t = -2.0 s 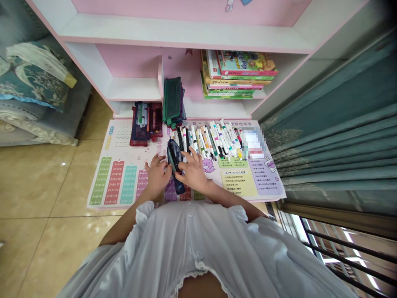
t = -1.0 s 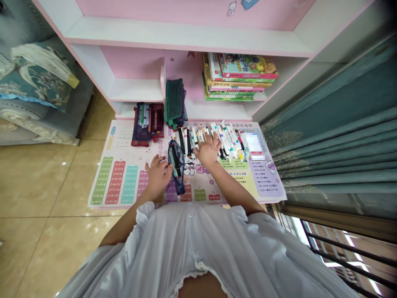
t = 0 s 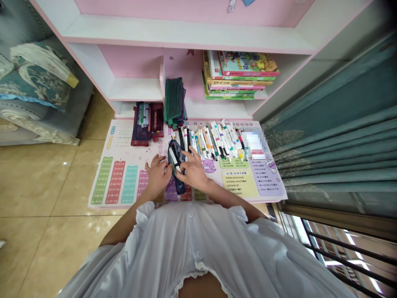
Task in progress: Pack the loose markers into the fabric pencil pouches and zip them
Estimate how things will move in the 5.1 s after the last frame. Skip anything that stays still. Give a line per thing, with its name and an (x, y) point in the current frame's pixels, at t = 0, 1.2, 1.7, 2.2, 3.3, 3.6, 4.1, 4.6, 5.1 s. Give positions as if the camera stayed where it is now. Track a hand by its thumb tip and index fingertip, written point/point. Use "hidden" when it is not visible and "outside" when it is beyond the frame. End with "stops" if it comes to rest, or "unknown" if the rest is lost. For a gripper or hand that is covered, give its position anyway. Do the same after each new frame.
white marker: hidden (193, 143) (177, 164) (176, 160) (174, 163) (174, 163) hidden hidden hidden
black marker: (189, 139) (189, 139) (189, 139) (189, 139) (189, 142) (190, 147) (184, 163) (176, 161) (176, 160)
right hand: (178, 171)/(182, 174) (193, 152)/(194, 152) (184, 172)/(187, 175) (177, 170)/(181, 173) (190, 154)/(192, 153) (195, 159)/(196, 162) (189, 176)/(192, 178) (177, 176)/(182, 175) (186, 150)/(187, 152)

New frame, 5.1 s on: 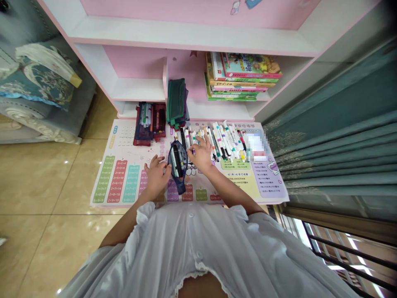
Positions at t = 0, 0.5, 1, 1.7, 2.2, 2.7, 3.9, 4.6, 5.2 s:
navy blue mesh pencil pouch: (178, 166) (176, 166) (175, 166) (175, 167) (175, 167) (175, 178) (183, 168) (193, 165) (193, 165)
black marker: (184, 139) (183, 140) (185, 151) (174, 160) (174, 161) hidden hidden hidden hidden
right hand: (188, 150)/(189, 153) (184, 150)/(188, 151) (193, 163)/(196, 168) (174, 169)/(178, 171) (185, 160)/(181, 163) (182, 179)/(183, 180) (187, 174)/(188, 167) (167, 169)/(168, 169) (174, 167)/(176, 170)

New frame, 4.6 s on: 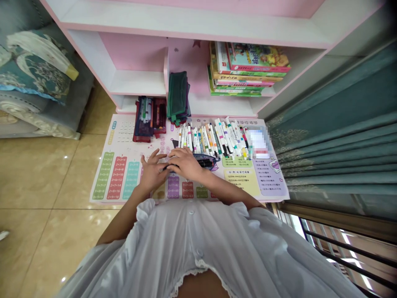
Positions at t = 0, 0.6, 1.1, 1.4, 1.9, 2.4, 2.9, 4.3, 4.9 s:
right hand: (168, 166)/(169, 166) (174, 164)/(177, 167) (177, 163)/(179, 167) (178, 163)/(180, 167) (180, 163)/(182, 167) (182, 162)/(183, 167) (184, 163)/(185, 167) (193, 162)/(194, 166) (195, 161)/(197, 166)

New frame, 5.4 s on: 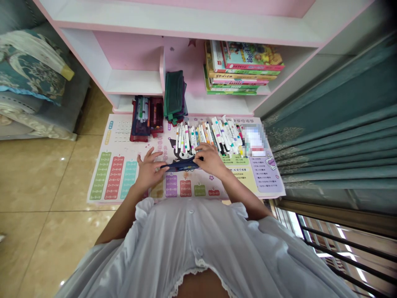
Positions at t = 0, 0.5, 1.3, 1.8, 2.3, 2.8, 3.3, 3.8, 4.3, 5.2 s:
right hand: (194, 160)/(195, 164) (196, 159)/(198, 163) (200, 157)/(202, 163) (203, 157)/(204, 162) (205, 156)/(206, 161) (207, 156)/(208, 161) (210, 155)/(211, 159) (212, 153)/(213, 158) (214, 153)/(214, 157) (216, 154)/(214, 157)

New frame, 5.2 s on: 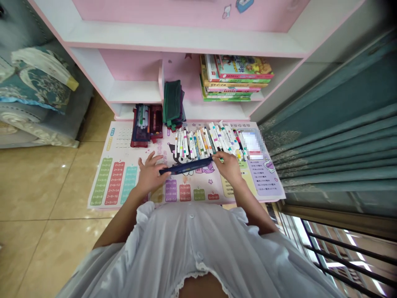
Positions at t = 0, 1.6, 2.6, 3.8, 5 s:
navy blue mesh pencil pouch: (187, 166) (124, 126) stops
green mesh pencil pouch: (172, 101) (172, 101) (172, 102) (185, 123) (198, 170)
left hand: (170, 172)/(168, 170) (115, 130)/(119, 135) (169, 113)/(163, 116) (161, 138)/(160, 141) (172, 174)/(171, 173)
right hand: (215, 157)/(213, 160) (188, 171)/(184, 171) (189, 166)/(185, 166) (197, 161)/(195, 155) (184, 175)/(186, 173)

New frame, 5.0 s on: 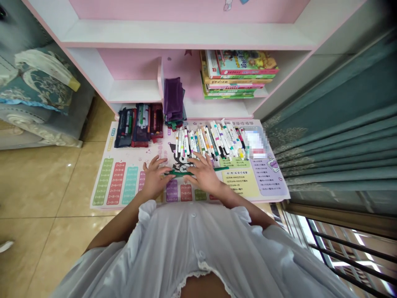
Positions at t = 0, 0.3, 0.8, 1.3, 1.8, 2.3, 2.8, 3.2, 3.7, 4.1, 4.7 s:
right hand: (184, 176)/(186, 173) (171, 176)/(177, 175) (174, 172)/(176, 176) (178, 173)/(179, 176) (180, 173)/(182, 177) (183, 172)/(184, 177) (186, 170)/(187, 175) (189, 169)/(190, 174) (192, 168)/(193, 174) (193, 167)/(195, 173) (196, 165)/(198, 171)

